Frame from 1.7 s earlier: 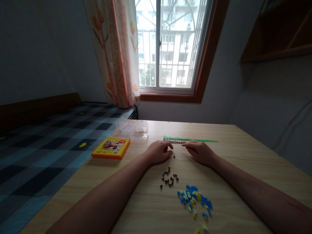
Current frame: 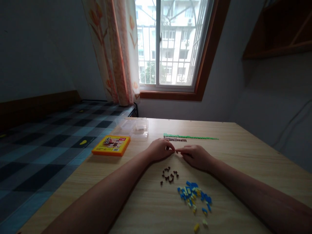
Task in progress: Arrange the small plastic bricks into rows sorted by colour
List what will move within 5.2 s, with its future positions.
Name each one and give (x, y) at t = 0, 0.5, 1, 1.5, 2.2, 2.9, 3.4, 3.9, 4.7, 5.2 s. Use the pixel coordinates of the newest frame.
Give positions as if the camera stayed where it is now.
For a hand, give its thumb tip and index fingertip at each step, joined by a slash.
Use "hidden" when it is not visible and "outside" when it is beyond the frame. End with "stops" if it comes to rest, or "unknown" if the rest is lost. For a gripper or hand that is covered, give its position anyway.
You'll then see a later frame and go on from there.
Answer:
left hand: (173, 151)/(175, 152) (173, 150)/(175, 149) (172, 149)/(174, 147) (172, 149)/(174, 147) (172, 151)/(174, 149) (171, 150)/(174, 148) (171, 146)/(174, 146) (170, 142)/(172, 141) stops
right hand: (184, 154)/(175, 152) (180, 169)/(166, 171) (186, 158)/(173, 156) (177, 176)/(169, 176) (174, 175)/(167, 173) (172, 179)/(163, 174) (170, 193)/(157, 181) (173, 177)/(165, 173) (175, 216)/(164, 201) (176, 166)/(169, 163)

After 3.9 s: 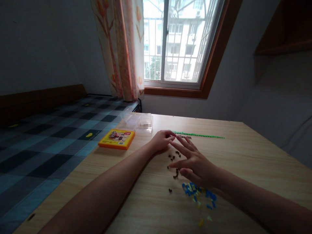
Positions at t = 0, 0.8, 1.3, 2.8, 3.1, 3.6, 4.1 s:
right hand: (178, 173)/(170, 168) (180, 210)/(168, 195) (181, 162)/(174, 159) (183, 164)/(176, 171) (182, 171)/(174, 179) (186, 161)/(182, 171) unknown

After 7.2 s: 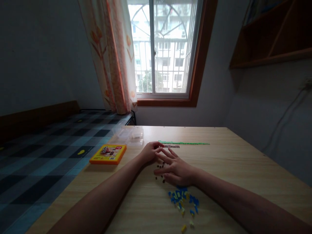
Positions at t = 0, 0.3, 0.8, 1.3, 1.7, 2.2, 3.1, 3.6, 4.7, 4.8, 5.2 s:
small brown brick: (169, 159) (169, 159) (169, 159) (169, 159) (167, 157) (180, 149) (180, 146) stops
left hand: (162, 149)/(164, 148) (161, 146)/(163, 145) (159, 144)/(160, 145) (158, 143)/(158, 145) (155, 141)/(155, 143) stops
right hand: (165, 177)/(154, 174) (166, 173)/(159, 175) (170, 162)/(164, 166) (171, 155)/(167, 152) (168, 157)/(168, 159) (183, 150)/(179, 151) (182, 146)/(180, 147) (181, 147)/(180, 148) (181, 146)/(180, 147) (181, 146)/(180, 147) (169, 157)/(165, 158)

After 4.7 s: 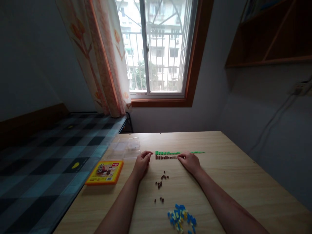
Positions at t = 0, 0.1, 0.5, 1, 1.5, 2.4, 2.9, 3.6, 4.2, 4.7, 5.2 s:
small brown brick: (164, 172) (164, 172) (165, 172) (171, 168) (174, 165) (179, 157) stops
small brown brick: (168, 177) (168, 177) (168, 177) (168, 177) (168, 177) (168, 177) (168, 177) (169, 175) (181, 156) stops
right hand: (179, 157)/(178, 157) (179, 156)/(178, 156) (167, 172)/(164, 172) (174, 170)/(171, 172) (176, 166)/(175, 168) (181, 156)/(180, 158) (180, 157)/(179, 158) (171, 175)/(169, 176) (182, 156)/(181, 157) (182, 157)/(181, 157) (170, 170)/(168, 171)

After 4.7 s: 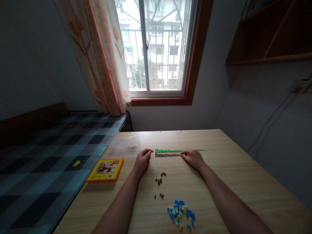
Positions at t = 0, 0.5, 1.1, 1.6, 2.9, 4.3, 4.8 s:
small brown brick: (165, 174) (165, 174) (166, 174) (168, 173) (174, 163) (182, 154) (183, 154)
left hand: (153, 152)/(153, 152) (152, 152)/(153, 152) (152, 152)/(153, 152) (153, 152)/(154, 153) (155, 156)/(157, 155) (154, 160)/(155, 160) (154, 160)/(156, 160)
right hand: (182, 155)/(181, 155) (169, 168)/(168, 168) (169, 175)/(167, 176) (171, 173)/(169, 175) (176, 163)/(173, 164) (183, 154)/(182, 155) (183, 154)/(181, 154)

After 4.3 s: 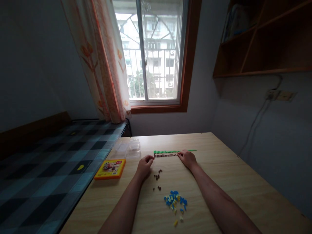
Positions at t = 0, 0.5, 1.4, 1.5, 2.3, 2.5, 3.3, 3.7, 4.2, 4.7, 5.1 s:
small brown brick: (161, 170) (161, 170) (166, 170) (167, 170) (180, 155) stops
small brown brick: (159, 171) (159, 171) (159, 171) (159, 171) (159, 171) (159, 171) (159, 171) (160, 171) (175, 154) (181, 155) (181, 154)
right hand: (178, 154)/(178, 155) (178, 154)/(177, 155) (168, 170)/(166, 172) (169, 170)/(167, 172) (180, 154)/(180, 155) (180, 155)/(180, 155) (174, 157)/(173, 158) (163, 171)/(160, 172) (175, 155)/(174, 156) (182, 154)/(182, 154) (182, 154)/(181, 155)

